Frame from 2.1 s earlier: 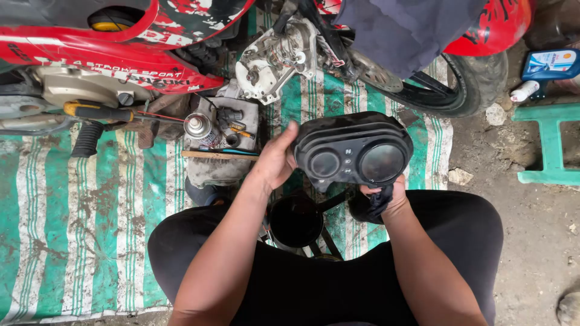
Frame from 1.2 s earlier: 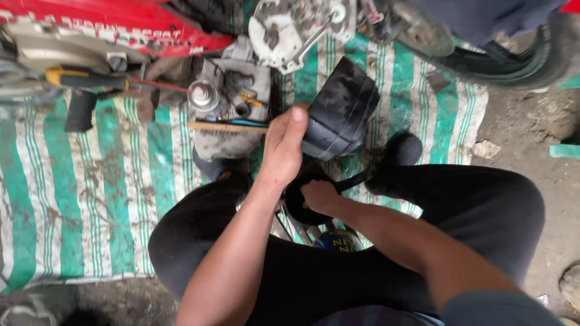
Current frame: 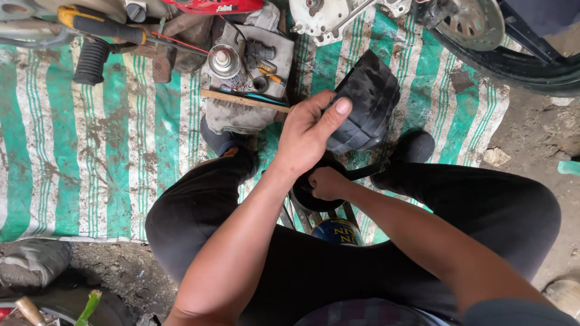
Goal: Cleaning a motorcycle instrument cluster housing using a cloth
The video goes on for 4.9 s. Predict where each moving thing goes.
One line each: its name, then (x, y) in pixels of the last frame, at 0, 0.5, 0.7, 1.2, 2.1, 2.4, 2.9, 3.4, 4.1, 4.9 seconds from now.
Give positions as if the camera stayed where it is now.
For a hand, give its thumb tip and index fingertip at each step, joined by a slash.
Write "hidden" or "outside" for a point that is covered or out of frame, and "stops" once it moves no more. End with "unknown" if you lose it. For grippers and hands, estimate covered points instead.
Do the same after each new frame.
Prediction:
black instrument cluster housing: (362, 103) (371, 103) (390, 93) (391, 92) (376, 96) (378, 104) (391, 83) (419, 100) (403, 113) (377, 115)
small dark cleaning cloth: hidden hidden hidden (303, 184) (305, 183) (314, 188) (366, 112) (369, 118) (363, 135) (442, 101)
left hand: (345, 103)/(347, 122) (332, 105)/(339, 125) (328, 107)/(350, 120) (335, 97)/(347, 121) (331, 91)/(331, 123) (336, 89)/(331, 125) (351, 94)/(343, 127) (352, 87)/(343, 128) (342, 85)/(337, 126) (316, 72)/(327, 107)
right hand: (316, 188)/(320, 190) (304, 191)/(307, 172) (303, 185)/(306, 182) (295, 191)/(301, 184) (302, 186)/(305, 177) (313, 199)/(310, 182) (361, 120)/(363, 92) (367, 119)/(367, 86) (384, 114)/(390, 78) (440, 100)/(438, 92)

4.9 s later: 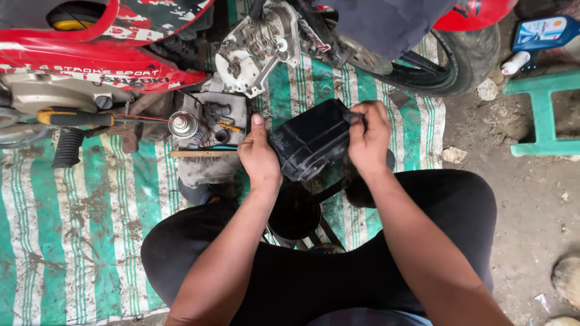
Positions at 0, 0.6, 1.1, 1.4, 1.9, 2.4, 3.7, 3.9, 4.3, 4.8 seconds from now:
black instrument cluster housing: (312, 139) (313, 139) (313, 138) (308, 144) (304, 136) (304, 136) (309, 134) (310, 132) (308, 127) (305, 140)
small dark cleaning cloth: (354, 119) (353, 131) (300, 165) (334, 138) (305, 165) (309, 162) (358, 128) (318, 166) (347, 128) (293, 132)
left hand: (256, 118)/(272, 142) (263, 117)/(274, 144) (269, 118)/(278, 148) (267, 117)/(276, 148) (271, 115)/(277, 147) (264, 112)/(270, 145) (269, 115)/(271, 143) (275, 121)/(272, 150) (270, 117)/(268, 148) (257, 126)/(273, 154)
right hand: (354, 118)/(348, 113) (365, 126)/(351, 128) (307, 166)/(293, 160) (336, 136)/(328, 137) (308, 163)/(296, 165) (310, 158)/(302, 157) (346, 128)/(344, 125) (311, 162)/(305, 161) (346, 127)/(340, 126) (295, 124)/(286, 109)

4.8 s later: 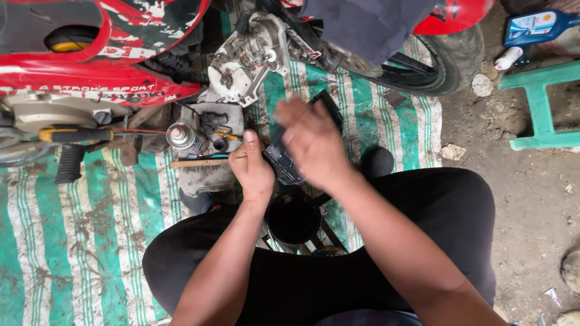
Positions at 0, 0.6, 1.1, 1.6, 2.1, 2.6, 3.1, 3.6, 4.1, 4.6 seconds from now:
black instrument cluster housing: (295, 145) (300, 154) (315, 139) (309, 147) (316, 147) (304, 149) (304, 151) (306, 154) (292, 160) (294, 166)
small dark cleaning cloth: (282, 138) (312, 112) (327, 109) (341, 106) (354, 104) (347, 111) (327, 140) (315, 130) (285, 146) (290, 140)
left hand: (247, 133)/(264, 161) (245, 132)/(275, 151) (254, 125)/(276, 154) (244, 127)/(264, 152) (265, 127)/(270, 148) (312, 155)/(303, 136) (308, 152)/(300, 134) (310, 159)/(307, 133) (270, 132)/(281, 153) (263, 127)/(274, 152)
right hand: (283, 130)/(274, 116) (310, 112)/(304, 105) (292, 177)/(284, 157) (283, 157)/(286, 123) (332, 105)/(340, 105) (357, 98)/(356, 88) (312, 143)/(307, 138) (307, 135)/(302, 132) (287, 145)/(273, 127) (299, 145)/(287, 127)

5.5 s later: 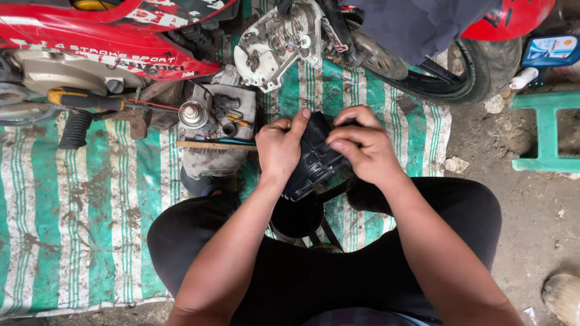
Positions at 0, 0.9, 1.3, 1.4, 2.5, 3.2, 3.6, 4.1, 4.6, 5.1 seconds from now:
black instrument cluster housing: (314, 156) (311, 151) (314, 148) (309, 146) (315, 143) (319, 133) (319, 136) (319, 137) (324, 137) (305, 136)
small dark cleaning cloth: (349, 131) (344, 154) (348, 149) (319, 164) (316, 117) (360, 119) (362, 122) (349, 132) (376, 131) (301, 106)
left hand: (306, 115)/(299, 140) (289, 108)/(290, 133) (290, 105)/(290, 133) (290, 106)/(289, 133) (299, 114)/(294, 151) (298, 111)/(289, 138) (307, 114)/(291, 143) (306, 117)/(292, 146) (293, 114)/(292, 145) (290, 113)/(292, 141)
right hand: (331, 143)/(327, 142) (339, 150)/(334, 151) (334, 145)/(333, 144) (315, 158)/(314, 161) (317, 120)/(311, 94) (368, 100)/(364, 103) (348, 131)/(343, 132) (335, 140)/(331, 141) (377, 118)/(373, 116) (303, 108)/(296, 93)

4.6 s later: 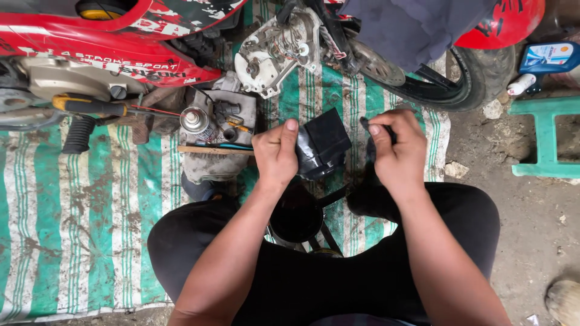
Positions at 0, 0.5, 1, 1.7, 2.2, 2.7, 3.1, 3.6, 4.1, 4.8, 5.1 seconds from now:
black instrument cluster housing: (322, 143) (303, 142) (315, 134) (309, 140) (320, 147) (320, 151) (326, 152) (335, 131) (334, 132) (331, 127) (344, 138)
small dark cleaning cloth: (373, 138) (299, 113) (302, 140) (340, 152) (373, 142) (361, 148) (351, 153) (338, 161) (402, 143) (321, 158) (408, 130)
left hand: (292, 121)/(291, 152) (289, 120)/(291, 148) (287, 119)/(292, 147) (272, 112)/(280, 127) (277, 124)/(279, 139) (293, 133)/(283, 151) (296, 127)/(286, 147) (309, 131)/(293, 148) (291, 126)/(283, 148) (279, 118)/(283, 138) (279, 126)/(286, 141)
right hand: (374, 125)/(369, 123) (301, 115)/(295, 101) (297, 155)/(302, 122) (326, 150)/(330, 134) (386, 126)/(383, 115) (351, 120)/(340, 118) (342, 108)/(342, 129) (328, 153)/(327, 150) (394, 132)/(389, 126) (331, 167)/(314, 163) (445, 111)/(412, 99)

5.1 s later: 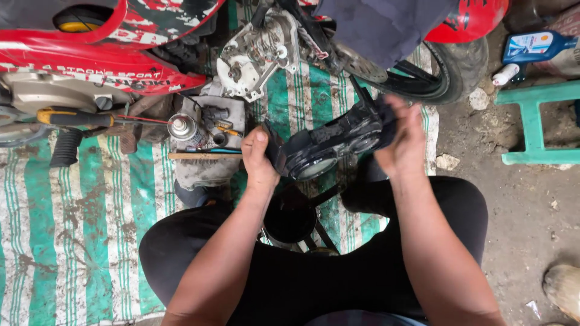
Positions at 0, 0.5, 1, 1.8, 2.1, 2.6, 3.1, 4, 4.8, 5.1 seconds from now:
black instrument cluster housing: (326, 138) (341, 135) (339, 137) (311, 115) (315, 103) (328, 120) (330, 120) (338, 123) (327, 117) (319, 116)
small dark cleaning cloth: (387, 125) (388, 102) (378, 107) hidden hidden hidden hidden hidden hidden (285, 223)
left hand: (262, 130)/(271, 144) (305, 163)/(303, 139) (316, 189)/(309, 170) (307, 171)/(295, 167) (306, 161)/(294, 147) (309, 174)/(302, 152) (305, 167)/(297, 152) (313, 171)/(306, 157) (314, 168)/(303, 153) (309, 164)/(302, 150)
right hand: (419, 104)/(388, 95) (366, 100)/(379, 90) (350, 110)/(372, 94) (326, 162)/(315, 162) (294, 222)/(288, 211) (288, 217)/(289, 216) (291, 225)/(283, 217) (288, 225)/(292, 224) (288, 224)/(292, 227) (279, 230)/(281, 226)

